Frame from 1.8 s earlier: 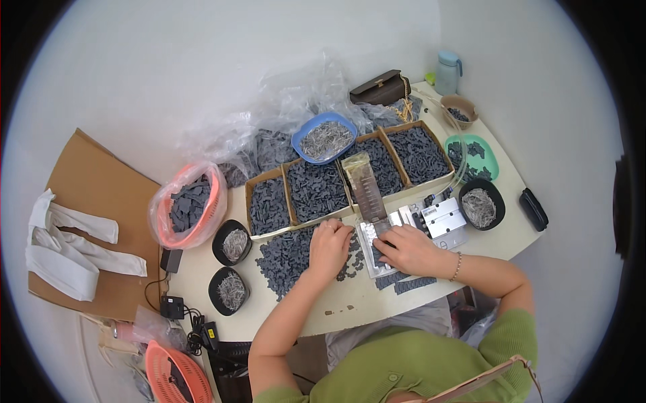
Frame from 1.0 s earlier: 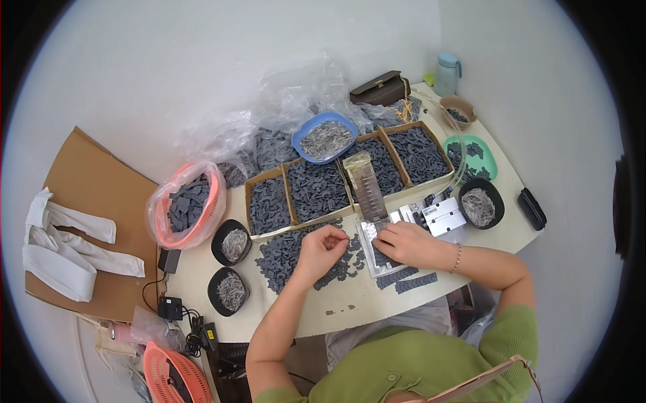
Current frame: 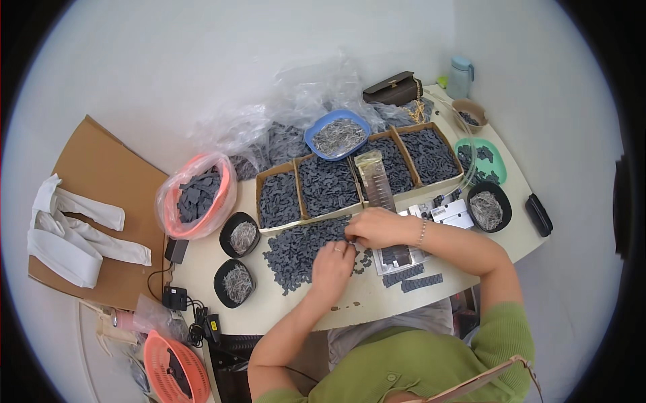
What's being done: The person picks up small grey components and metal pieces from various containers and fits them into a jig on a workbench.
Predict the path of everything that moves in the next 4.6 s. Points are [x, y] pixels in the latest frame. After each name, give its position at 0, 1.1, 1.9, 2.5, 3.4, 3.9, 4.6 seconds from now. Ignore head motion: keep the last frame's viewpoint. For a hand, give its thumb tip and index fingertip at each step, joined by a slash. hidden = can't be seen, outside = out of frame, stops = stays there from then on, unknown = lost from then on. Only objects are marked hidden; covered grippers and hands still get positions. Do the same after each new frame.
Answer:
left hand: [351, 263]/[355, 250] [377, 242]/[377, 229] [356, 255]/[356, 239] [234, 280]/[231, 280] [391, 265]/[401, 257] [316, 249]/[323, 237] [236, 238]/[234, 239]
right hand: [362, 240]/[355, 237] [478, 159]/[475, 152] [389, 225]/[387, 221] [408, 229]/[399, 219] [485, 212]/[482, 204] [408, 260]/[399, 253] [348, 151]/[347, 144]

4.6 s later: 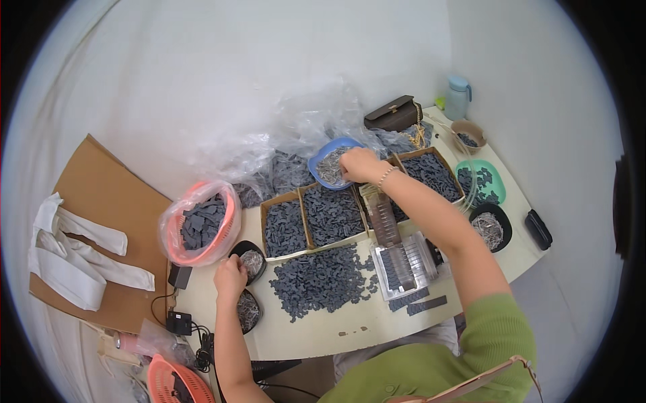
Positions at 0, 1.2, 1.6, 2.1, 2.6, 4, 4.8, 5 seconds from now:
left hand: [240, 265]/[238, 266] [397, 291]/[391, 269] [394, 283]/[386, 255] [398, 283]/[391, 254] [394, 289]/[389, 262] [395, 287]/[386, 259] [399, 286]/[398, 263] [402, 286]/[402, 264]
right hand: [350, 178]/[349, 171] [396, 252]/[396, 248] [408, 259]/[401, 250] [409, 261]/[398, 250] [415, 274]/[404, 260] [394, 230]/[396, 227] [398, 229]/[399, 224] [365, 181]/[364, 178]

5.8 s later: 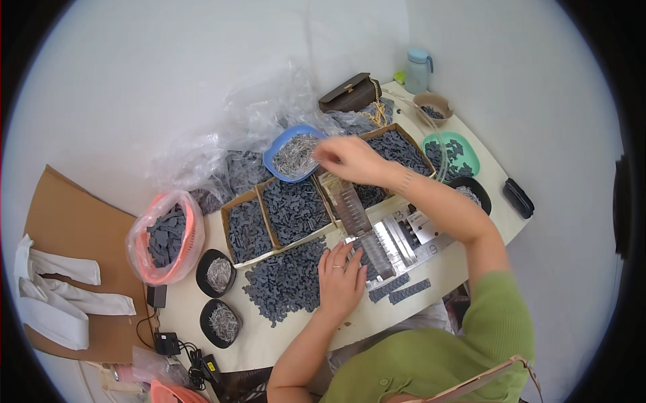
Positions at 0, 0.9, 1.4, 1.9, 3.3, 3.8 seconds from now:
right hand: [325, 167]/[322, 162] [385, 252]/[384, 246] [380, 248]/[379, 242] [386, 255]/[380, 250] [377, 252]/[374, 248] [377, 252]/[378, 247]

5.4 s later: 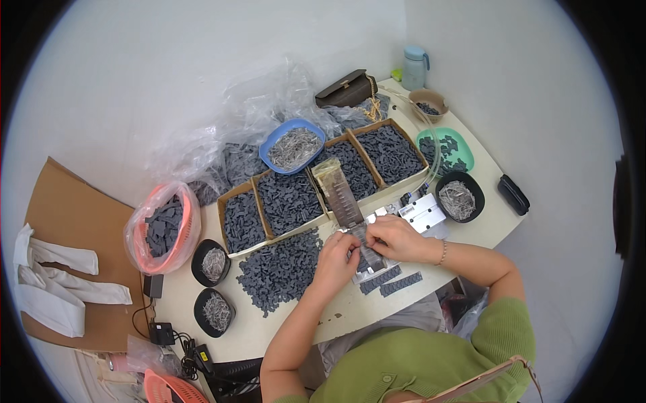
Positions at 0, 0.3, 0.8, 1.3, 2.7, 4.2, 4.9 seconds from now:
left hand: [357, 251]/[356, 245] [362, 254]/[358, 245] [354, 255]/[357, 249] [355, 254]/[355, 244] [362, 253]/[360, 244] [362, 259]/[366, 245] [337, 247]/[342, 234]
right hand: [372, 245]/[374, 241] [370, 245]/[372, 241] [375, 246]/[372, 242] [376, 248]/[373, 243] [373, 248]/[372, 243] [386, 241]/[376, 235] [386, 243]/[374, 240]

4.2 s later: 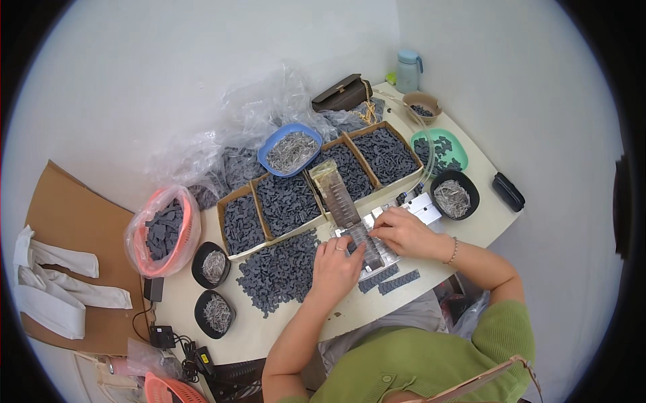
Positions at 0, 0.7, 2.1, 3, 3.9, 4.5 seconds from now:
left hand: [360, 258]/[364, 245] [335, 248]/[340, 234] [343, 256]/[356, 247] [345, 259]/[356, 248] [343, 261]/[352, 250] [349, 260]/[356, 249]
right hand: [383, 240]/[373, 235] [384, 243]/[371, 240] [375, 241]/[370, 235] [377, 250]/[373, 245] [369, 251]/[367, 246] [370, 249]/[371, 244]

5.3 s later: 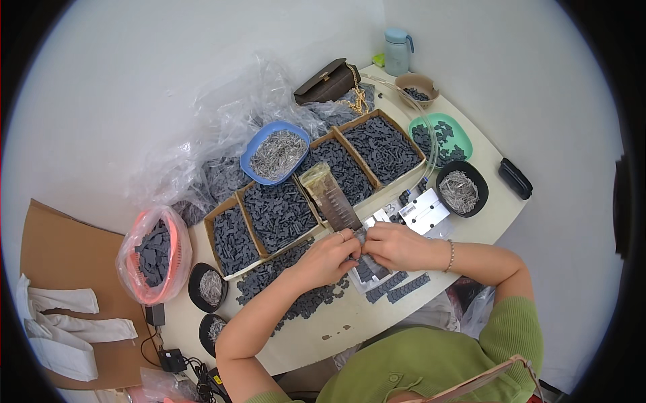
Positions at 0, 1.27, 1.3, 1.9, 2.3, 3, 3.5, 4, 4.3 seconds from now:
hinged transparent jig cover with taped end: [331, 197] [331, 197] [331, 197] [331, 197] [328, 198] [365, 255] [338, 212] stops
left hand: [353, 265]/[354, 255] [354, 263]/[353, 252] [354, 263]/[353, 252] [349, 267]/[354, 253] [360, 282]/[354, 261] [331, 290]/[325, 276] [359, 288]/[357, 274] [364, 281]/[361, 268] [363, 280]/[361, 267]
right hand: [373, 256]/[369, 252] [402, 262]/[392, 252] [397, 262]/[385, 252] [385, 260]/[371, 250] [329, 185]/[320, 160] [389, 298]/[375, 293] [347, 208]/[332, 189] [448, 360]/[454, 363] [459, 386]/[462, 375]

